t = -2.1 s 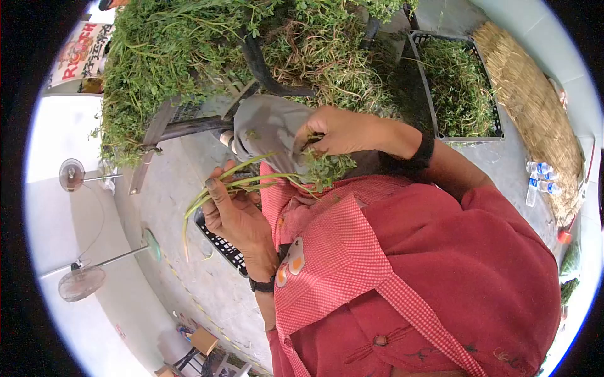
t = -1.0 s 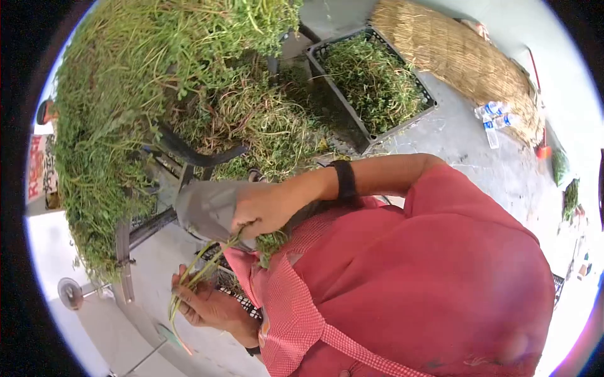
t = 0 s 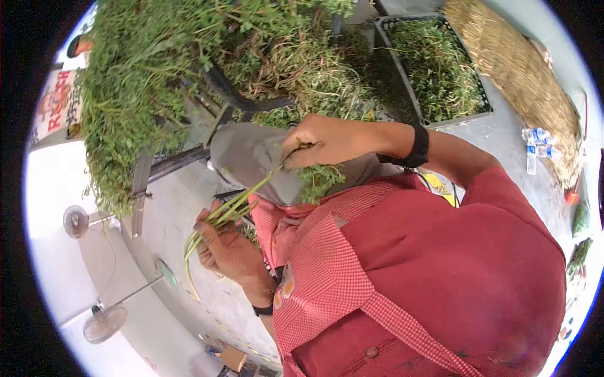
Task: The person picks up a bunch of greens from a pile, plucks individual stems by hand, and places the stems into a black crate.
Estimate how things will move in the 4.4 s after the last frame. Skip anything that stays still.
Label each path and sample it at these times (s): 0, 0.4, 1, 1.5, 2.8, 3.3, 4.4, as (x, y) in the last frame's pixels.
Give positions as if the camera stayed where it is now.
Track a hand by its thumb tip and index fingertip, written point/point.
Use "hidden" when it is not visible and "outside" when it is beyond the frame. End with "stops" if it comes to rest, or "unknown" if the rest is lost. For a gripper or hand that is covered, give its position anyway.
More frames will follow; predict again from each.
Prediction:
branched green plant stem: (224, 214) (213, 222) (187, 252) (201, 249) (202, 267) hidden hidden
leafy green sprigs: (318, 180) (358, 76) hidden hidden hidden hidden hidden
tangled clump of greens: hidden hidden hidden hidden (120, 115) (120, 115) (96, 155)
left hand: (199, 228)/(205, 210) (191, 237)/(198, 214) (197, 261)/(205, 229) (208, 270)/(216, 250) (205, 270)/(208, 260) (235, 245)/(233, 242) (276, 248)/(277, 242)
right hand: (291, 168)/(285, 163) (359, 62)/(359, 60) (287, 109)/(277, 105) (247, 224)/(254, 218) (332, 21)/(335, 15) (86, 108)/(88, 90) (87, 138)/(84, 136)

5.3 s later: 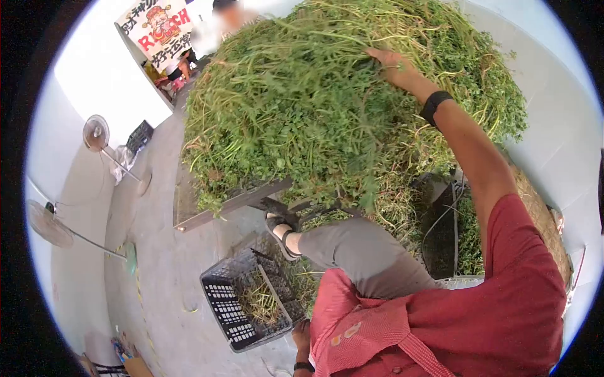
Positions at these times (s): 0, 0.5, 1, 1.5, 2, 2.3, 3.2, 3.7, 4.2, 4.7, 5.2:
tangled clump of greens: (316, 71) (337, 64) (337, 64) (337, 64) hidden hidden hidden hidden hidden hidden hidden
thin green plant stem: hidden hidden hidden (405, 86) (478, 134) (428, 204) (357, 285) (351, 285) (359, 283) (358, 281) (348, 284)
left hand: (307, 323)/(307, 320) (303, 321)/(305, 318) (303, 323)/(305, 320) (307, 322)/(305, 320) (305, 305)/(305, 299) (344, 293)/(343, 281) (350, 283)/(353, 277) (339, 282)/(345, 273) (356, 279)/(360, 270) (367, 279)/(367, 269) (353, 281)/(353, 271)
right hand: (383, 64)/(366, 48) (397, 66)/(382, 51) (405, 43)/(412, 46) (405, 87)/(404, 91) (497, 105)/(490, 118) (426, 204)/(429, 209) (409, 257)/(418, 254) (447, 211)/(443, 209) (384, 280)/(386, 273) (382, 284)/(378, 276) (400, 258)/(397, 250)

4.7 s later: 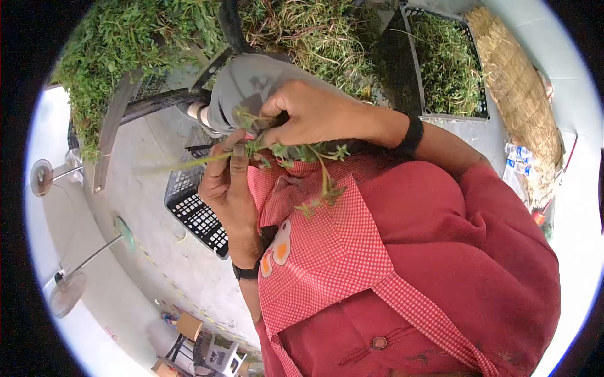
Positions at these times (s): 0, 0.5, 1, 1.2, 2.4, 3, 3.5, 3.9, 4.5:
thin green plant stem: (231, 155) (210, 167) (215, 173) (216, 171) (227, 168) (235, 181) (226, 173) (212, 165) hidden
leafy green sprigs: hidden (309, 112) (257, 146) (302, 81) (325, 96) (303, 88) (366, 35) hidden hidden
left hand: (239, 149)/(241, 132) (215, 161)/(214, 144) (236, 158)/(234, 143) (216, 166)/(220, 153) (225, 165)/(227, 151) (245, 168)/(250, 151) (226, 168)/(231, 152) (225, 167)/(215, 146) (156, 222)/(150, 211)
right hand: (273, 147)/(269, 134) (290, 97)/(288, 87) (269, 160)/(276, 141) (290, 81)/(288, 78) (309, 87)/(305, 92) (297, 71)/(299, 66) (357, 20)/(347, 17) (454, 48)/(452, 40) (420, 30)/(412, 33)

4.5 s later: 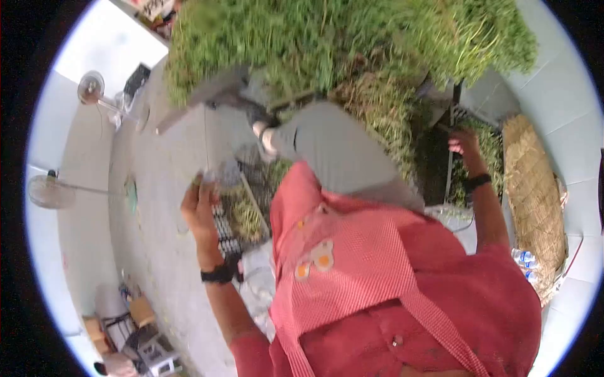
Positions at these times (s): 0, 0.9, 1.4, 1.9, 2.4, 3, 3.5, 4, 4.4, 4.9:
long green plant stem: hidden hidden outside (323, 34) (286, 154) (295, 178) (289, 174) (298, 177) (293, 182) (297, 172)
left hand: (205, 184)/(203, 174) (255, 220)/(263, 219) (266, 215)/(269, 213) (263, 153)/(266, 142) (259, 151)/(275, 148) (281, 171)/(293, 166) (278, 168)/(287, 162) (289, 168)/(298, 163) (300, 171)/(306, 167) (260, 172)/(267, 162)
right hand: (460, 128)/(453, 130) outside outside (375, 43)/(361, 43) (352, 138)/(350, 145) (339, 154)/(344, 126) (418, 127)/(425, 123) (353, 161)/(352, 149) (340, 174)/(345, 171) (446, 101)/(449, 88)

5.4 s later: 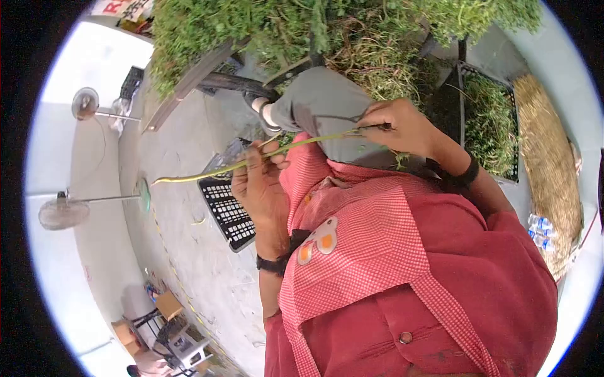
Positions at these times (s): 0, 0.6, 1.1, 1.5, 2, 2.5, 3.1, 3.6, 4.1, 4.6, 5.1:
long green plant stem: (260, 158) (257, 160) (255, 163) (253, 163) (218, 169) (309, 148) (323, 136) (223, 154) (229, 197) (188, 214) hidden
left hand: (249, 152)/(260, 142) (241, 159)/(251, 147) (237, 160)/(249, 149) (251, 154)/(262, 147) (223, 172)/(231, 166) (309, 170)/(302, 162) (323, 148)/(329, 140) (222, 155)/(225, 139) (184, 187)/(186, 173) (152, 200)/(149, 185) (200, 202)/(198, 199)
right hand: (367, 137)/(363, 129) (398, 90)/(391, 83) (366, 156)/(362, 143) (365, 113)/(359, 112) (400, 68)/(398, 69) (329, 92)/(327, 98) (333, 115)/(333, 109) (385, 64)/(384, 55) (496, 88)/(504, 81) (425, 110)/(427, 115) (415, 75)/(416, 77)

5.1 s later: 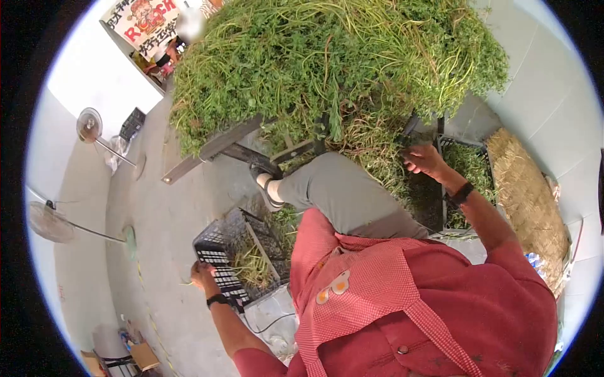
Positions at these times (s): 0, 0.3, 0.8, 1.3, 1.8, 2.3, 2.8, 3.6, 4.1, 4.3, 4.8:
branching bunch of leafy greens: hidden hidden hidden (298, 17) outside (312, 30) (289, 68) (276, 95) (265, 96) (270, 116) (295, 133)
left hand: (201, 262)/(199, 259) (206, 266)/(205, 264) (235, 279)/(238, 282) (270, 284)/(274, 283) (279, 275)/(282, 273) (284, 275)/(282, 272) (279, 250)/(284, 248) (301, 169)/(296, 147) (309, 122)/(303, 113) (315, 138)/(312, 130) (317, 169)/(312, 157)
right hand: (406, 156)/(406, 157) (395, 172)/(396, 173) (364, 34)/(367, 43) (340, 13)/(347, 11) (360, 0)/(356, 5) (357, 42)/(358, 46) (348, 79)/(349, 71) (334, 104)/(336, 93) (316, 84)/(307, 65) (255, 83)/(238, 61) (312, 49)/(305, 35)

